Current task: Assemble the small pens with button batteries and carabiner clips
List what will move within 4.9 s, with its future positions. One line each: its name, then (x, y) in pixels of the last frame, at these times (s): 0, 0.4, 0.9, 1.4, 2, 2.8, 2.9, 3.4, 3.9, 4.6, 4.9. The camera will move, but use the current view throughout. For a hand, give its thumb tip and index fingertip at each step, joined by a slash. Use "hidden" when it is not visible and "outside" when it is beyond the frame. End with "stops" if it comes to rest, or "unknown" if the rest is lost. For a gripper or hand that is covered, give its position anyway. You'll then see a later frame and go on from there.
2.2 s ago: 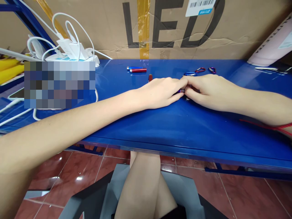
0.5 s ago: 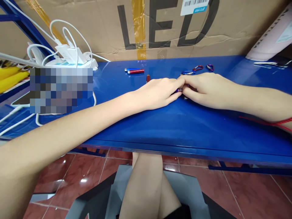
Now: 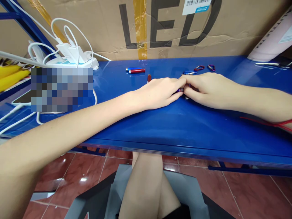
left hand: (183, 93)/(184, 92) (182, 93)/(184, 92) (182, 93)/(180, 92) (182, 93)/(178, 93) (182, 94)/(179, 92) (181, 94)/(178, 93) (181, 94)/(178, 93) (182, 94)/(179, 92) stops

